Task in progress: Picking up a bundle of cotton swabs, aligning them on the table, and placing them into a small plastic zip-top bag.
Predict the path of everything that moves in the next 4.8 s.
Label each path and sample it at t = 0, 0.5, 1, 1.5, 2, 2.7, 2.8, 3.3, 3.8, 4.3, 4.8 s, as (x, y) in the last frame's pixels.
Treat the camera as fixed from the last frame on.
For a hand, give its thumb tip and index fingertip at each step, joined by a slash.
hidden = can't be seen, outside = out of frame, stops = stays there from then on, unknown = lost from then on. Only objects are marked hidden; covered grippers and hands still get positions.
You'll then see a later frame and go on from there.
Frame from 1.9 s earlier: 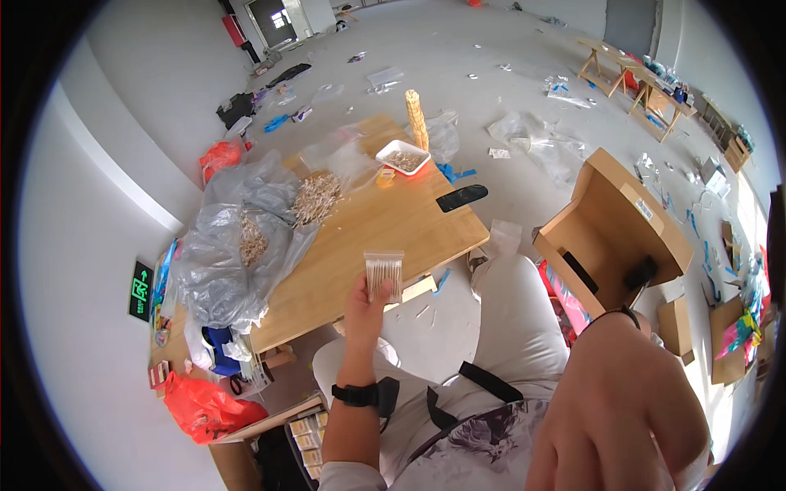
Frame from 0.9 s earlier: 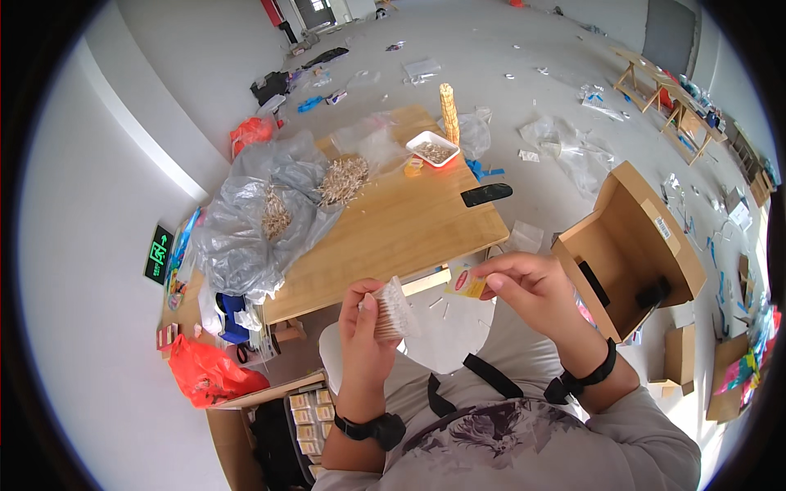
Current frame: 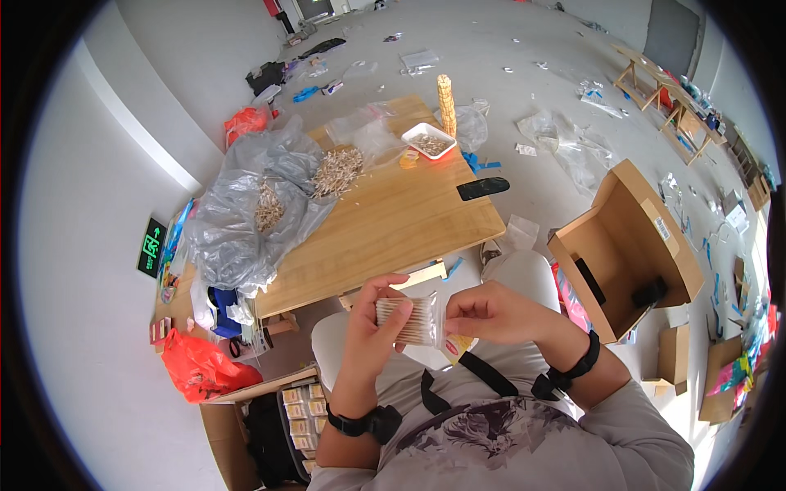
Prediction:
clear zip-top bag of cotton swabs: (409, 320) (420, 318) (438, 334) (439, 333) (438, 330) (444, 307) (445, 304) (380, 289) (422, 315) (432, 311) (401, 295)
small yellow label card: (457, 346) (461, 342) (454, 349) (459, 347) (459, 344) (483, 325) (480, 322) (468, 292) (447, 279) (445, 293) (461, 258)
left hand: (409, 302)/(402, 279) (419, 302)/(407, 280) (441, 319)/(431, 321) (437, 317)/(437, 324) (434, 318)/(429, 324) (400, 291)/(437, 284) (414, 296)/(448, 287) (359, 296)/(366, 278) (405, 313)/(408, 290) (419, 312)/(418, 295) (392, 299)/(395, 285)
right hand: (448, 330)/(447, 333) (449, 326)/(454, 329) (441, 337)/(445, 332) (446, 334)/(448, 335) (446, 330)/(450, 332) (470, 307)/(470, 311) (471, 305)/(471, 307) (478, 289)/(470, 278) (452, 281)/(452, 278) (436, 300)/(445, 296) (463, 269)/(462, 267)

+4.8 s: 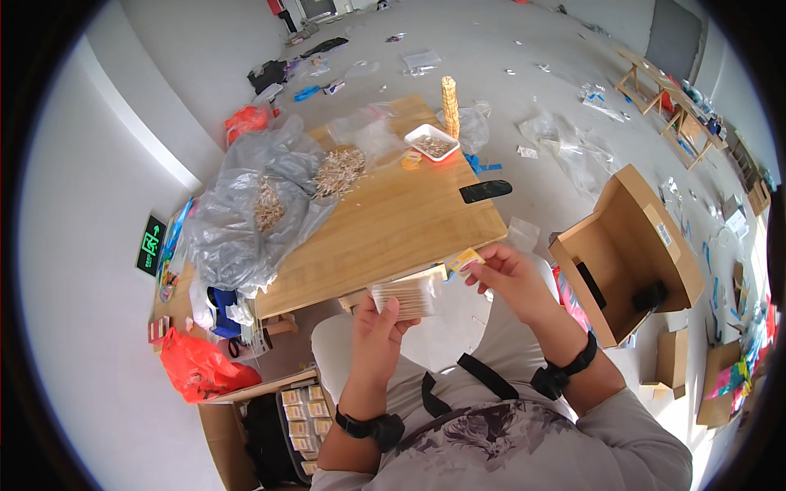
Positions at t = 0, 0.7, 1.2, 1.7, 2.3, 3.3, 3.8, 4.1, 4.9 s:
clear zip-top bag of cotton swabs: (404, 298) (400, 295) (409, 310) (409, 310) (411, 309) (409, 310) (415, 311) (423, 313) (428, 313)
small yellow label card: (464, 261) (454, 282) (449, 307) (443, 308) (431, 310) (427, 313) stops
left hand: (395, 302)/(397, 288) (382, 297)/(383, 285) (392, 302)/(396, 284) (405, 304)/(401, 293) (408, 304)/(398, 292) (419, 308)/(402, 287) (424, 311)/(408, 291) (413, 311)/(417, 292) (399, 302)/(425, 292)
right hand: (466, 273)/(465, 270) (465, 282)/(465, 278) (458, 301)/(454, 303) (453, 307)/(451, 304) (451, 310)/(444, 305) (447, 314)/(446, 310) (440, 318)/(436, 280) (443, 322)/(426, 284) (434, 317)/(426, 286)

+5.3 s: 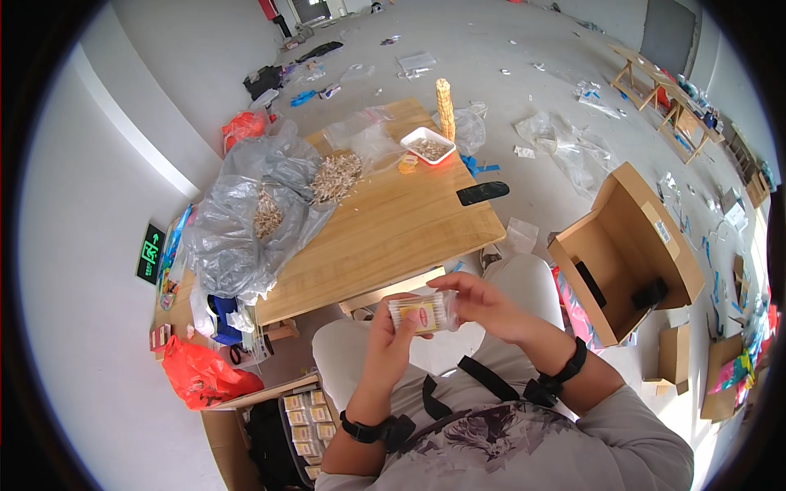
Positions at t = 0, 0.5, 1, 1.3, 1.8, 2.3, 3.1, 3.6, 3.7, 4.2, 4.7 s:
small yellow label card: (418, 317) (423, 317) (421, 310) (427, 304) (426, 305) (426, 306) stops
left hand: (414, 312)/(417, 297) (420, 315)/(418, 300) (400, 303)/(409, 291) (400, 308)/(394, 295) (399, 306)/(395, 298) (400, 307)/(396, 302) (404, 304)/(406, 301) (406, 305)/(407, 301) (400, 303)/(402, 297) (401, 307)/(395, 299) (403, 308)/(398, 306)
right hand: (443, 312)/(430, 286) (441, 302)/(443, 299) (441, 304)/(437, 297) (445, 297)/(439, 285) (445, 297)/(435, 288) stops

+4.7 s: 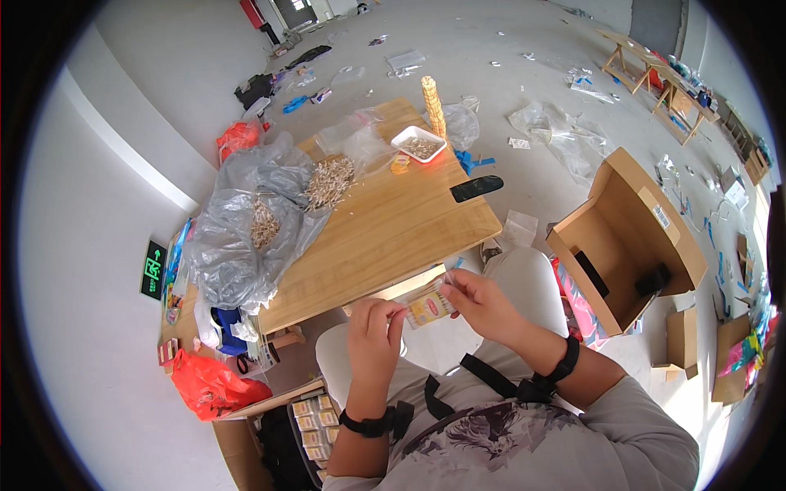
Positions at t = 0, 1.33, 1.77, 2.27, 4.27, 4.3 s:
left hand: (400, 310)/(394, 308) (397, 306)/(398, 298) (397, 309)/(396, 305) (398, 310)/(399, 302) (406, 303)/(411, 302) (408, 304)/(411, 302)
right hand: (441, 291)/(436, 292) (440, 291)/(432, 290) (439, 290)/(436, 295) (440, 286)/(433, 291) (434, 305)/(433, 297) (434, 303)/(434, 295)

